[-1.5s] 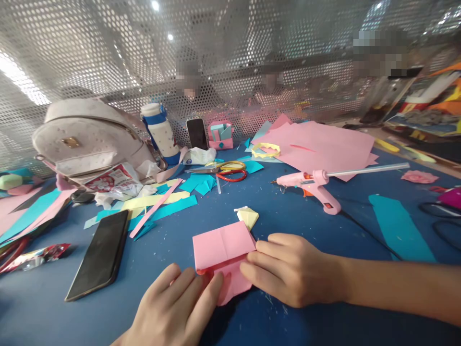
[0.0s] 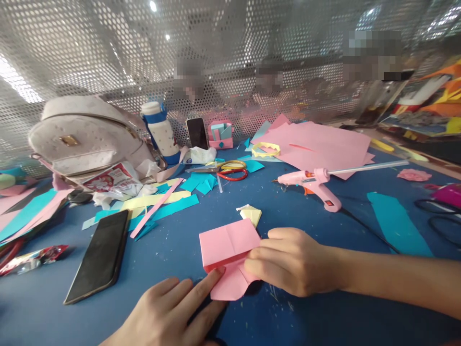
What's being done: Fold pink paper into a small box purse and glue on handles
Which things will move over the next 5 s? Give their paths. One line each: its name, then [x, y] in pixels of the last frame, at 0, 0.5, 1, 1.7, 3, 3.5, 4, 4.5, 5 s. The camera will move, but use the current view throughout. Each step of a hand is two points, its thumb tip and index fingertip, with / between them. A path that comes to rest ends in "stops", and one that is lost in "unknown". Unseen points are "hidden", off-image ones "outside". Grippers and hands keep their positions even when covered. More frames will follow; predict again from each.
folded pink paper purse: [230, 258] [237, 269] [233, 254] [232, 251] [234, 259] [235, 260] [230, 264] [230, 258] [231, 259]
left hand: [220, 338]/[217, 297] [226, 328]/[218, 290] [221, 319]/[218, 290] [217, 315]/[225, 284] [208, 300]/[218, 303] [209, 305]/[220, 305] [208, 288]/[216, 278] [208, 281]/[220, 268] [214, 287]/[223, 267]
right hand: [258, 265]/[253, 267] outside/[291, 334] [266, 319]/[250, 294] [260, 298]/[243, 289] [259, 259]/[259, 264] [261, 263]/[266, 269] [258, 258]/[259, 263] [250, 235]/[253, 244] [248, 235]/[252, 242]

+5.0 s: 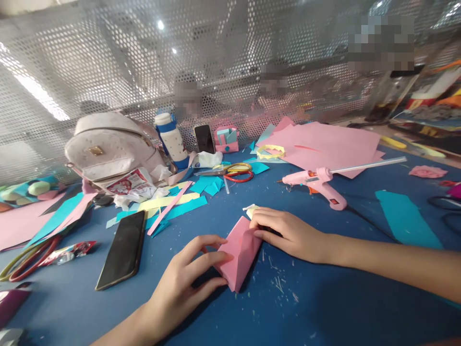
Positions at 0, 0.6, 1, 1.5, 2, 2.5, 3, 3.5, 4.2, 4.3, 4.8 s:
folded pink paper purse: [238, 252] [237, 253] [245, 263] [237, 252] [242, 260] [236, 222] [242, 211] [242, 212] [235, 194] [232, 191] [230, 193]
left hand: [223, 276]/[231, 258] [233, 313]/[232, 287] [228, 301]/[234, 285] [226, 297]/[232, 288] [229, 299]/[232, 281] [214, 220]/[209, 235] [226, 216]/[219, 205] [236, 222]/[234, 210] [230, 209]/[233, 203] [229, 205]/[231, 197] [224, 201]/[225, 194]
right hand: [253, 231]/[258, 238] [269, 243]/[266, 248] [275, 275]/[294, 272] [277, 307]/[259, 292] [269, 285]/[270, 287] [268, 212]/[259, 196] [263, 220]/[259, 213] [257, 219]/[251, 208] [243, 205]/[238, 197] [239, 202]/[234, 193] [239, 201]/[234, 186]

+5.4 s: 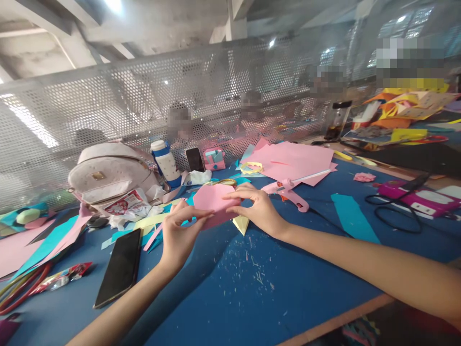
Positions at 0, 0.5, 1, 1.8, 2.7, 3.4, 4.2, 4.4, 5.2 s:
folded pink paper purse: [215, 205] [214, 208] [212, 207] [215, 206] [219, 216] [222, 214] [224, 220] [222, 218] [220, 216]
left hand: [210, 213]/[212, 213] [208, 212]/[209, 211] [206, 212]/[207, 210] [209, 215]/[214, 216] [215, 220]/[219, 223] [219, 221]/[218, 214] [219, 222]/[218, 215] [218, 222]/[221, 220] [216, 220]/[218, 222]
right hand: [226, 208]/[222, 198] [227, 206]/[223, 196] [228, 203]/[226, 200] [227, 208]/[226, 209] [225, 216]/[224, 218] [226, 219]/[221, 210] stops

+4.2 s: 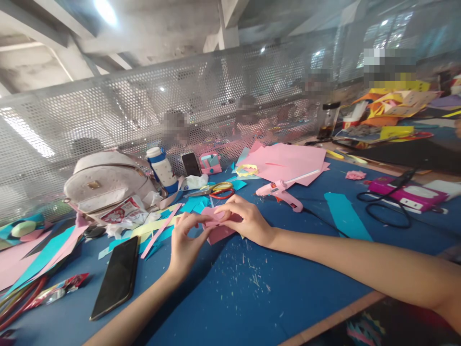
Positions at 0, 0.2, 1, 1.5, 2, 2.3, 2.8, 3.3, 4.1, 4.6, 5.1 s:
folded pink paper purse: [219, 224] [217, 222] [215, 219] [214, 218] [212, 217] stops
left hand: [214, 226]/[213, 219] [213, 225]/[215, 223] [210, 224]/[213, 226] [208, 223]/[212, 224] [201, 222]/[204, 222] [200, 222]/[202, 222] [200, 223]/[201, 221] [198, 221]/[202, 219] [208, 222]/[209, 223] [212, 221]/[210, 225] [206, 222]/[205, 227]
right hand: [221, 223]/[216, 214] [221, 222]/[215, 218] [221, 222]/[217, 216] [221, 219]/[216, 214] [226, 213]/[222, 206] [226, 215]/[221, 209] [226, 212]/[223, 206] [227, 212]/[226, 210] [221, 217]/[217, 215] [217, 219]/[213, 215] [223, 215]/[220, 211]

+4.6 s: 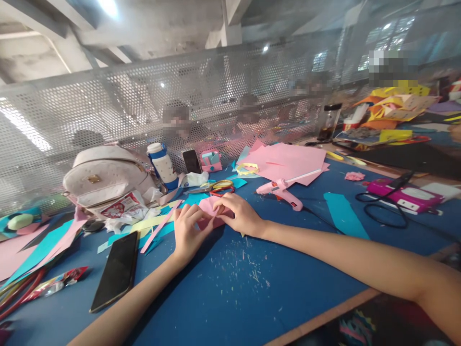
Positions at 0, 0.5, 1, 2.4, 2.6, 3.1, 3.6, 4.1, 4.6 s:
folded pink paper purse: [212, 210] [214, 212] [214, 212] [211, 218] [207, 216] [211, 223] [211, 225] [215, 217] [212, 213]
left hand: [213, 217]/[211, 222] [207, 218]/[206, 223] [204, 220]/[204, 223] [222, 234]/[191, 196] [216, 228]/[189, 196] [215, 242]/[195, 194] [213, 240]/[202, 197] [207, 222]/[210, 202] [196, 213]/[204, 210]
right hand: [218, 216]/[215, 212] [224, 212]/[222, 208] [228, 207]/[228, 204] [225, 213]/[217, 211] [223, 218]/[217, 217] [226, 220]/[222, 217] [225, 227]/[222, 225] [224, 222]/[216, 204] [225, 219]/[218, 202]

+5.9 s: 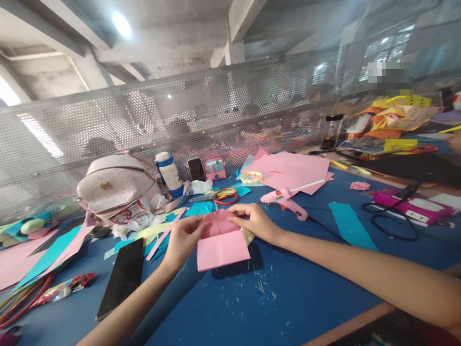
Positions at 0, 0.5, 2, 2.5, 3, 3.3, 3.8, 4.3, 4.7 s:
folded pink paper purse: [222, 241] [223, 246] [225, 250] [225, 249] [225, 251] [222, 248] [230, 256] [221, 243] [220, 241]
left hand: [211, 221]/[214, 218] [207, 225]/[212, 225] [211, 227]/[220, 226] [213, 239]/[221, 225] [212, 237]/[219, 227] [213, 232]/[220, 225] [220, 230]/[227, 235] [210, 222]/[217, 224] [207, 218]/[216, 214]
right hand: [226, 218]/[223, 216] [234, 221]/[223, 220] [228, 225]/[223, 223] [228, 231]/[223, 225] [228, 229]/[224, 227] [227, 223]/[225, 226] [221, 228]/[224, 231] [228, 213]/[232, 218] [229, 222]/[221, 214]

